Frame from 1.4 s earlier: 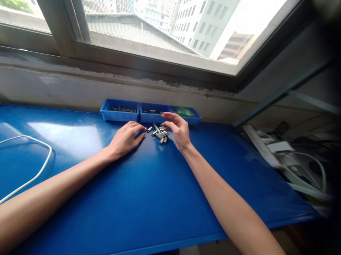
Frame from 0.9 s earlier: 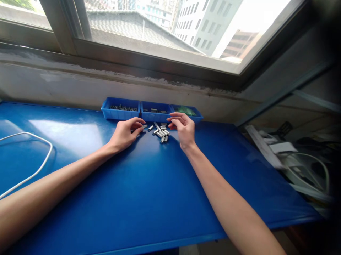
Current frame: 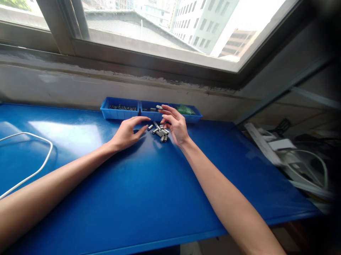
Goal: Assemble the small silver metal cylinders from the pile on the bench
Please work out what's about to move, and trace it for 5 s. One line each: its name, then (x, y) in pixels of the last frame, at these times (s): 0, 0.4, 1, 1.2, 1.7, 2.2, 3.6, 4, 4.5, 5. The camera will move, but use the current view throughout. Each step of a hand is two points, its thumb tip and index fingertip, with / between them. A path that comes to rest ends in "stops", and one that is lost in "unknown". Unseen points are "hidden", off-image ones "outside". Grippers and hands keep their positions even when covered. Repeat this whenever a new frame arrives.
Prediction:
small silver metal cylinder: (150, 127) (148, 127) (147, 125) (149, 126) (156, 115) hidden hidden hidden hidden hidden
small silver metal cylinder: (155, 131) (155, 131) (155, 131) (155, 131) (155, 131) (153, 130) (150, 128) (161, 108) hidden hidden
small silver metal cylinder: hidden hidden hidden hidden hidden (160, 134) hidden hidden hidden (151, 131)
left hand: (149, 127)/(151, 120) (149, 134)/(152, 132) (148, 125)/(145, 117) (149, 127)/(146, 117) (151, 129)/(151, 122) (151, 137)/(154, 131) (151, 129)/(144, 118) (154, 142)/(160, 133) (155, 145)/(164, 136) (151, 133)/(153, 128)
right hand: (163, 116)/(161, 107) (162, 121)/(160, 111) (156, 126)/(154, 119) (153, 129)/(149, 123) (161, 122)/(158, 112) (162, 123)/(160, 107) (156, 130)/(149, 124) (162, 121)/(161, 105) (160, 124)/(158, 110) (159, 125)/(157, 113)

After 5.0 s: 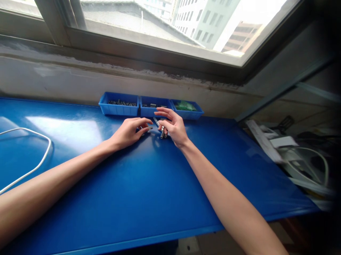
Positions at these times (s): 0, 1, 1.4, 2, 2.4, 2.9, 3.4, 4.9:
small silver metal cylinder: hidden hidden hidden hidden hidden (138, 128) (140, 123) (163, 105)
left hand: (151, 129)/(152, 125) (150, 122)/(149, 121) (146, 125)/(150, 122) (147, 125)/(151, 119) (145, 127)/(152, 118) (145, 126)/(148, 122) (143, 119)/(143, 114) (150, 124)/(152, 119)
right hand: (159, 121)/(157, 109) (162, 116)/(162, 100) (168, 120)/(164, 117) (151, 125)/(150, 118) (155, 124)/(152, 120) (158, 124)/(154, 122) (141, 130)/(147, 122) (164, 106)/(166, 106)

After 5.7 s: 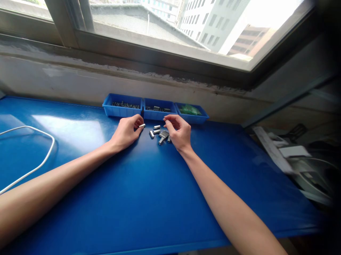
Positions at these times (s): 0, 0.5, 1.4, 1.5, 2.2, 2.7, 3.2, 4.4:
small silver metal cylinder: (142, 125) (149, 125) hidden hidden hidden hidden hidden hidden
small silver metal cylinder: (157, 127) (156, 126) (154, 125) (151, 125) (149, 123) (164, 110) hidden hidden
small silver metal cylinder: (151, 134) (151, 134) (151, 134) (151, 134) (151, 134) (151, 134) (151, 134) (155, 119)
left hand: (146, 127)/(144, 126) (152, 127)/(146, 117) (155, 132)/(155, 133) (154, 129)/(151, 133) (149, 123)/(148, 122) (151, 132)/(153, 128) (151, 135)/(151, 134) (152, 125)/(152, 122)
right hand: (166, 120)/(164, 118) (152, 130)/(150, 123) (162, 118)/(160, 112) (163, 119)/(161, 113) (152, 128)/(150, 123) (166, 109)/(167, 109) (164, 115)/(163, 113) (157, 120)/(157, 116)

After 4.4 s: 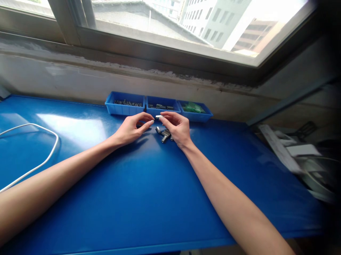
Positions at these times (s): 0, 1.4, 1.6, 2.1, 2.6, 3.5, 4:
small silver metal cylinder: (158, 130) (150, 120) (151, 121) (164, 109) hidden hidden hidden
small silver metal cylinder: hidden hidden hidden (164, 133) (158, 134) (151, 123) (153, 123)
left hand: (155, 123)/(155, 120) (152, 120)/(150, 113) (152, 122)/(150, 114) (158, 127)/(159, 122) (158, 139)/(162, 132) (153, 120)/(152, 113) (153, 120)/(154, 115)
right hand: (160, 118)/(160, 114) (155, 126)/(152, 119) (153, 125)/(152, 118) (166, 111)/(166, 107) (168, 115)/(166, 112) (156, 129)/(152, 121) (154, 125)/(155, 121)

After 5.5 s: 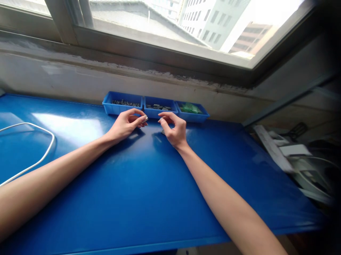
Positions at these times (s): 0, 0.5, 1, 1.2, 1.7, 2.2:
small silver metal cylinder: (146, 118) (146, 124) (168, 108) (169, 108) hidden hidden
small silver metal cylinder: (165, 132) (165, 132) (165, 132) (165, 132) (165, 133) (150, 130)
left hand: (150, 118)/(147, 117) (150, 118)/(143, 117) (157, 136)/(164, 130) (156, 143)/(167, 138) (157, 145)/(165, 138) (153, 128)/(150, 124)
right hand: (161, 119)/(159, 116) (149, 129)/(147, 123) (169, 109)/(170, 107) (168, 110)/(168, 105) (169, 113)/(166, 109) (166, 115)/(162, 112)

